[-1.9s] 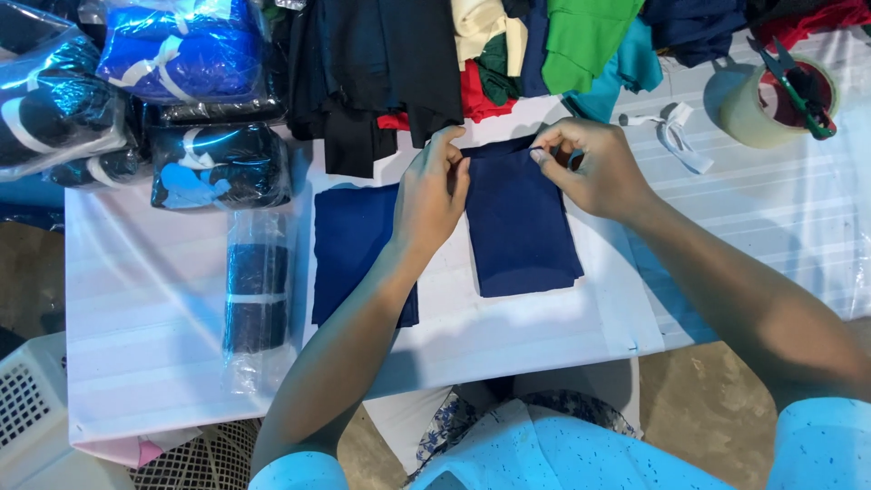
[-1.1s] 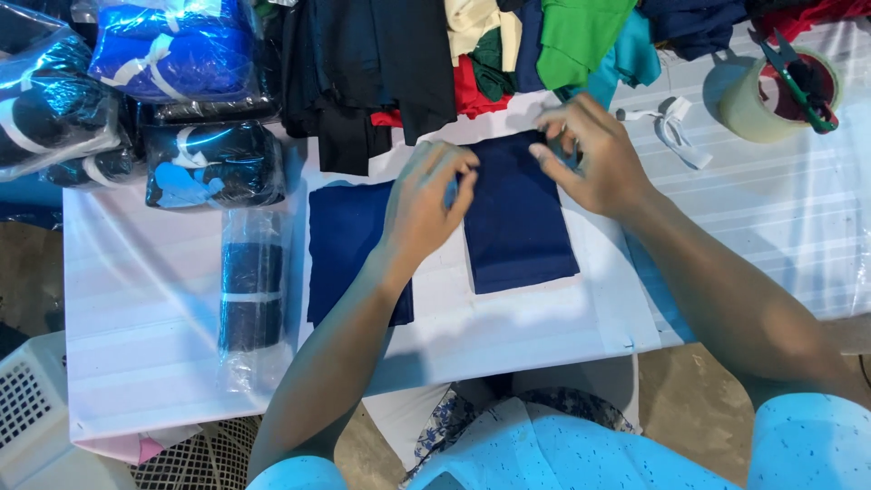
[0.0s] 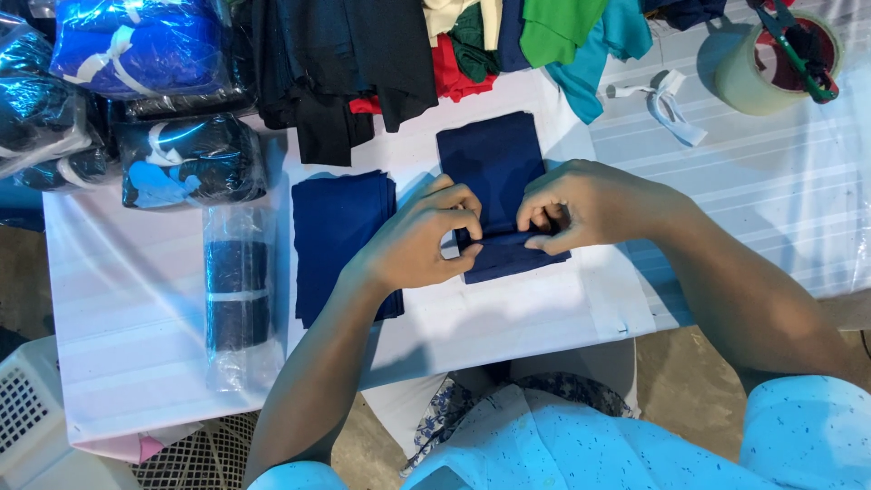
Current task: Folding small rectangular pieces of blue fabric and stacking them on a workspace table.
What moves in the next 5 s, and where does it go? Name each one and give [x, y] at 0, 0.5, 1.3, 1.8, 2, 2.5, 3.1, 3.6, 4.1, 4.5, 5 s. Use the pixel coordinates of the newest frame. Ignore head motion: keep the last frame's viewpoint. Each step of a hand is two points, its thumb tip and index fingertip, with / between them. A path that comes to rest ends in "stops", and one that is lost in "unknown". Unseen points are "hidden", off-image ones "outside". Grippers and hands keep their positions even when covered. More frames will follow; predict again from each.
navy blue fabric piece: [340, 242] [340, 242] [340, 242] [340, 242] [340, 242] [340, 242] [340, 242] [340, 242] [340, 242] [343, 259] [353, 273]
left hand: [480, 246]/[472, 245] [474, 223]/[478, 225] [476, 247]/[485, 187] [476, 247]/[487, 187] [475, 247]/[486, 187] [475, 242]/[486, 187] [448, 216]/[447, 150] [389, 327]/[384, 301] [385, 320]/[384, 310] [383, 320]/[383, 316] [295, 300]/[306, 297]
right hand: [526, 243]/[543, 239] [537, 233]/[562, 242] [552, 270]/[552, 254] [537, 239]/[578, 252] [543, 230]/[583, 245] [552, 241]/[554, 259] [519, 220]/[521, 223] [513, 224]/[521, 226] [510, 224]/[512, 225] stops

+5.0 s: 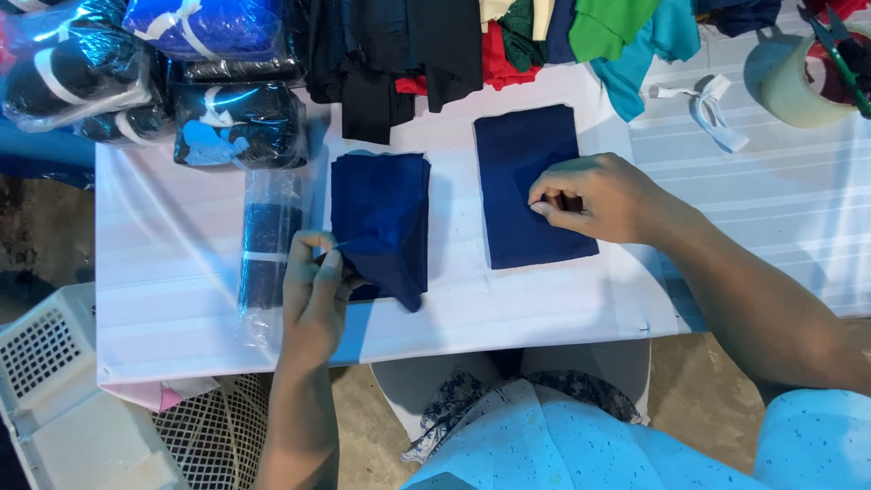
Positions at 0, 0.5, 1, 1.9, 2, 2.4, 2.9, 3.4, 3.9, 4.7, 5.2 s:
navy blue fabric piece: [385, 234] [506, 249] [510, 175] [525, 188] [539, 204] [534, 182] [531, 175] [539, 104] [536, 123] [521, 150] [527, 166]
left hand: [325, 259]/[336, 258] [486, 176]/[497, 171] [447, 134]/[463, 123] [519, 208]/[516, 129] [516, 225]/[521, 138] [477, 174]/[482, 172] [464, 156]/[468, 151] [498, 168]/[498, 166] [491, 191]/[499, 190] [496, 234]/[502, 233] [504, 249]/[510, 252]
right hand: [540, 204]/[540, 205] [538, 287]/[495, 225] [551, 201]/[542, 171] [538, 225]/[558, 217] [545, 211]/[564, 208] [568, 164]/[582, 180] [567, 150]/[577, 178] [565, 129]/[568, 138] [562, 170]/[557, 156] [571, 204]/[562, 192] [578, 203]/[562, 201]

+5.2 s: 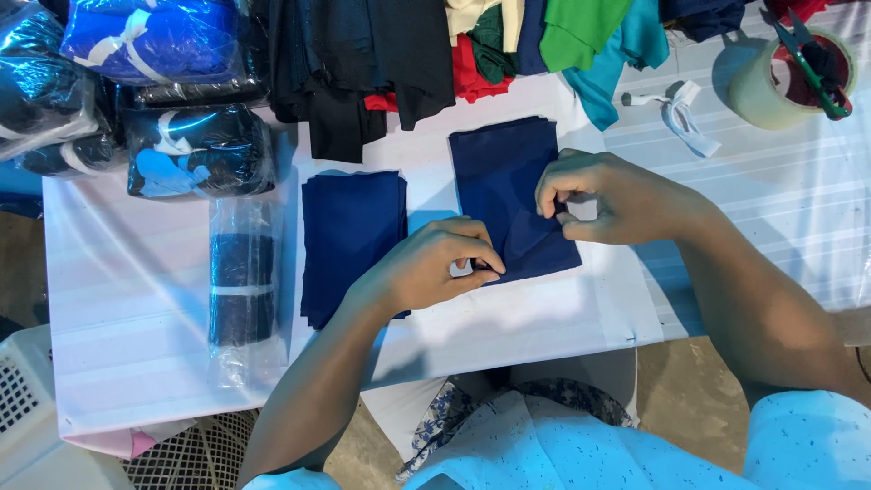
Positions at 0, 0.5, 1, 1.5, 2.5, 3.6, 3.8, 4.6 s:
left hand: [491, 274]/[498, 277] [500, 283]/[503, 278] [482, 203]/[477, 148] [483, 207]/[474, 152] [456, 150]/[448, 132] [451, 144]/[452, 141] [448, 140]/[451, 140] [485, 176]/[489, 165]
right hand: [563, 223]/[547, 222] [553, 224]/[536, 225] [560, 133]/[557, 113] [561, 130]/[564, 125] [560, 123]/[564, 123] [561, 126]/[560, 123] [560, 120]/[558, 117] [521, 184]/[526, 182]

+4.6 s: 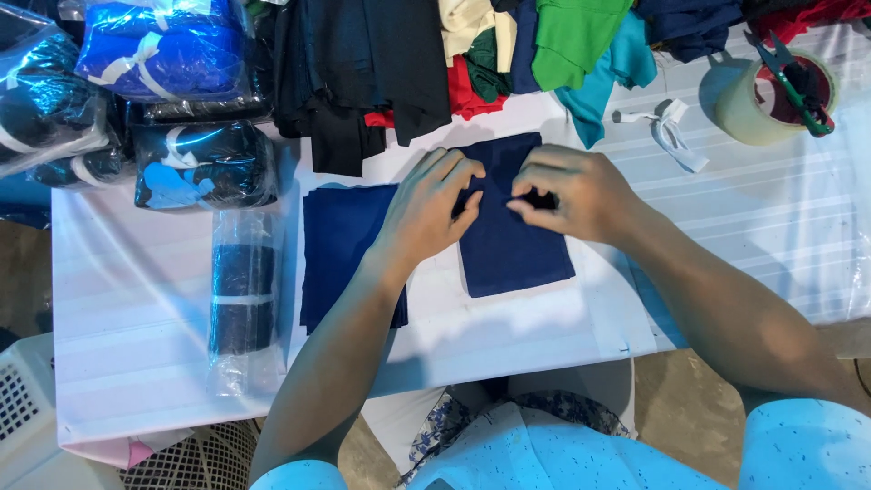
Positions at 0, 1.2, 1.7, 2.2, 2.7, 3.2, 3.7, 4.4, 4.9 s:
navy blue fabric piece: [346, 253] [346, 253] [346, 253] [346, 253] [346, 253] [346, 253] [346, 253] [396, 274] [479, 231]
left hand: [479, 188]/[483, 178] [495, 253]/[484, 175] [501, 259]/[489, 168] [499, 261]/[489, 167] [497, 236]/[493, 151] [398, 336]/[387, 303] [379, 328]/[383, 321] [386, 257]/[387, 261] [462, 151]/[469, 139]
right hand: [514, 197]/[519, 194] [547, 216]/[503, 202] [572, 185]/[514, 187] [571, 191]/[512, 203] [547, 151]/[538, 152] [555, 161]/[539, 154] [546, 175]/[527, 174] [493, 237]/[481, 204] [501, 258]/[494, 258]

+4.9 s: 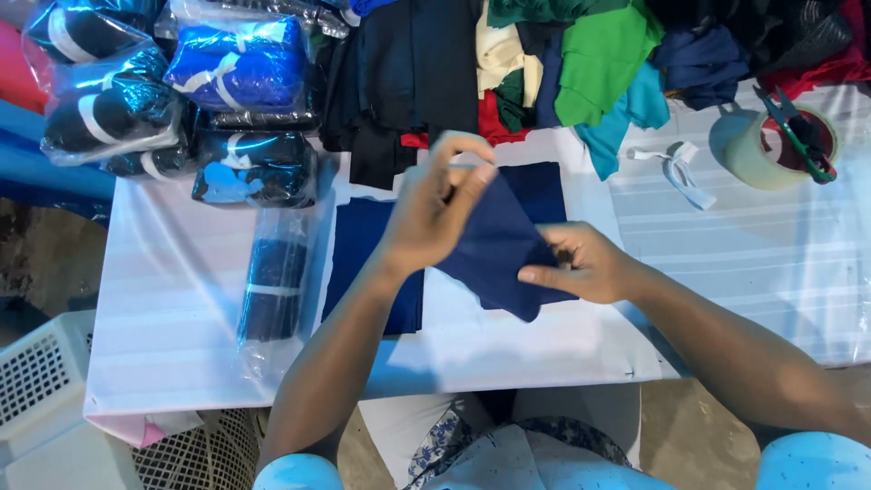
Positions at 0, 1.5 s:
navy blue fabric piece: [495, 248] [516, 213]
left hand: [486, 170]/[493, 161] [443, 189]/[427, 166]
right hand: [514, 272]/[508, 271] [574, 187]/[563, 177]

